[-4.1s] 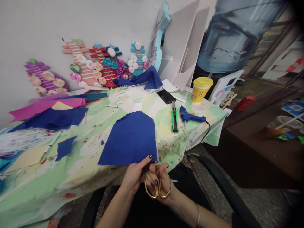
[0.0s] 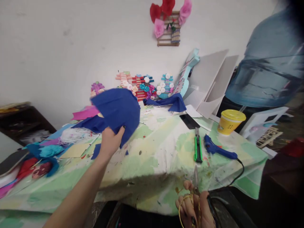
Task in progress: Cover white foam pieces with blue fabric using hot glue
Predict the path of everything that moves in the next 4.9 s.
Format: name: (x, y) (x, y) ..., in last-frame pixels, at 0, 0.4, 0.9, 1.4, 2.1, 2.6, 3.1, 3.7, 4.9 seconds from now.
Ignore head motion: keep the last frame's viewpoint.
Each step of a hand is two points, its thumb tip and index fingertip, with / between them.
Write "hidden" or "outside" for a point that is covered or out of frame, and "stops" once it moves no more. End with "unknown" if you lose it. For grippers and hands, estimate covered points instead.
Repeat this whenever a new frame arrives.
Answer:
blue fabric-covered foam piece: (119, 113) (148, 135) (146, 137) (145, 135) (142, 136) (140, 137) (145, 136) (147, 138) (148, 137)
gold-handled scissors: (195, 198) (194, 196) (186, 148) (179, 139) stops
left hand: (125, 125)/(124, 124) (140, 148)/(144, 142) (133, 159)/(141, 143) (135, 150)/(139, 147) (135, 127)/(133, 132) (132, 127)/(131, 131) (132, 141)/(132, 140) (133, 141)/(130, 144) (137, 140)/(130, 129)
right hand: (204, 190)/(186, 188) (198, 192)/(185, 199) (174, 145)/(178, 143) (173, 137)/(172, 133) (150, 146)/(148, 144) (136, 137)/(137, 135) (140, 133)/(143, 134) (141, 135)/(141, 133) (144, 139)/(142, 133)

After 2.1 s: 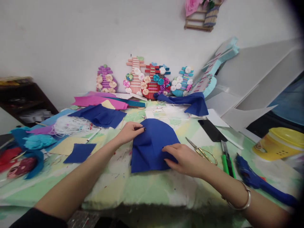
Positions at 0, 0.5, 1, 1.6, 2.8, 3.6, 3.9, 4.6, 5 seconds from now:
blue fabric-covered foam piece: (154, 144) (152, 146) (159, 145) stops
left hand: (146, 129)/(142, 136) (142, 130)/(140, 135) (141, 149)/(141, 146) (142, 149)/(138, 152) (149, 149)/(139, 130) (150, 148)/(138, 131) (147, 150)/(137, 129) (147, 146)/(139, 132) (147, 149)/(139, 132)
right hand: (166, 162)/(163, 157) (147, 144)/(147, 141) (152, 140)/(155, 141) (153, 141)/(153, 139) (155, 147)/(153, 138) (155, 145)/(154, 138) (155, 145)/(155, 138) (154, 144)/(155, 139) (159, 145)/(157, 139)

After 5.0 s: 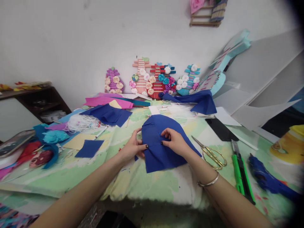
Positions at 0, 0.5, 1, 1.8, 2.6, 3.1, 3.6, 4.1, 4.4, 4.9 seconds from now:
blue fabric-covered foam piece: (165, 142) (165, 144) (167, 145) (168, 146) (168, 145) (167, 145) (169, 146) stops
green utility knife: (241, 172) (241, 172) (241, 173) (258, 183) (178, 133) (180, 137) (180, 138) (182, 138) (184, 139) (185, 138)
left hand: (151, 145)/(143, 129) (151, 147)/(143, 129) (149, 151)/(144, 129) (153, 135)/(151, 129) (152, 132)/(152, 132) (153, 132)/(151, 133) (159, 135)/(159, 124) (159, 137)/(160, 128) stops
right hand: (163, 142)/(162, 136) (188, 151)/(186, 142) (238, 172)/(249, 171) (254, 182)/(246, 169) (189, 136)/(184, 131) (190, 139)/(182, 134) (189, 138)/(181, 133) (191, 139)/(183, 134) (194, 139)/(186, 135) (196, 139)/(187, 135)

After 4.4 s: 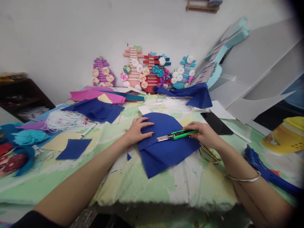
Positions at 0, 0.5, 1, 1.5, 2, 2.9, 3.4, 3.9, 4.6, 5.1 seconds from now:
left hand: (153, 134)/(154, 124) (154, 133)/(154, 125) (154, 133)/(154, 125) (155, 133)/(155, 125) (155, 134)/(155, 125) (151, 128)/(152, 124) (153, 129)/(154, 125) (153, 129)/(153, 125) (150, 125)/(153, 122) (145, 125)/(145, 123)

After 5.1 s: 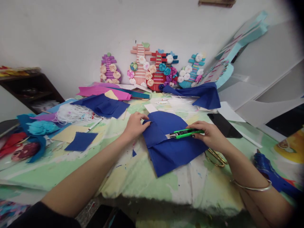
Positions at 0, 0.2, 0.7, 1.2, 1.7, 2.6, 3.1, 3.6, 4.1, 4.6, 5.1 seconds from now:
green utility knife: (184, 134) (184, 134) (181, 136) (182, 138) (182, 138) (183, 138) (181, 139) (182, 139) (178, 140) (188, 129) (198, 116)
left hand: (150, 122)/(150, 121) (153, 127)/(149, 123) (156, 133)/(155, 123) (156, 134)/(154, 122) (156, 134)/(154, 123) (157, 134)/(154, 123) (157, 133)/(154, 122) (157, 133)/(154, 123) (157, 134)/(154, 123) (155, 129)/(153, 118) (132, 115)/(130, 109)
right hand: (192, 134)/(186, 129) (192, 134)/(185, 129) (189, 136)/(182, 131) (193, 137)/(185, 133) (192, 138)/(184, 133) (195, 138)/(186, 133) (192, 138)/(183, 133) (193, 138)/(185, 134) (190, 139)/(182, 135) (198, 133)/(193, 126) (208, 126)/(205, 126)

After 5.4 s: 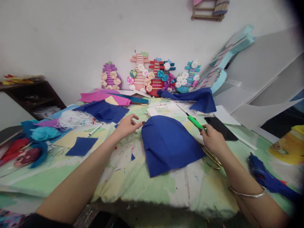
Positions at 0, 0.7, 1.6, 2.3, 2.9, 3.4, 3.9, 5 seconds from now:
blue fabric-covered foam piece: (169, 144) (152, 134) (153, 132) (155, 132) (155, 134) (154, 133) (159, 135) (158, 136)
green utility knife: (194, 121) (191, 120) (194, 121) (194, 122) (192, 125) (198, 131) stops
left hand: (144, 123)/(139, 120) (139, 118)/(134, 113) (154, 153)/(170, 148) (158, 142)/(162, 141) (154, 130)/(154, 133) (164, 147)/(168, 145) (134, 141)/(148, 137) (139, 129)/(137, 128)
right hand: (202, 130)/(199, 130) (197, 130)/(196, 136) (198, 130)/(196, 131) (197, 131)/(196, 130) (199, 135)/(198, 128) (174, 148)/(169, 143) (180, 144)/(176, 144) (180, 136)/(177, 131)

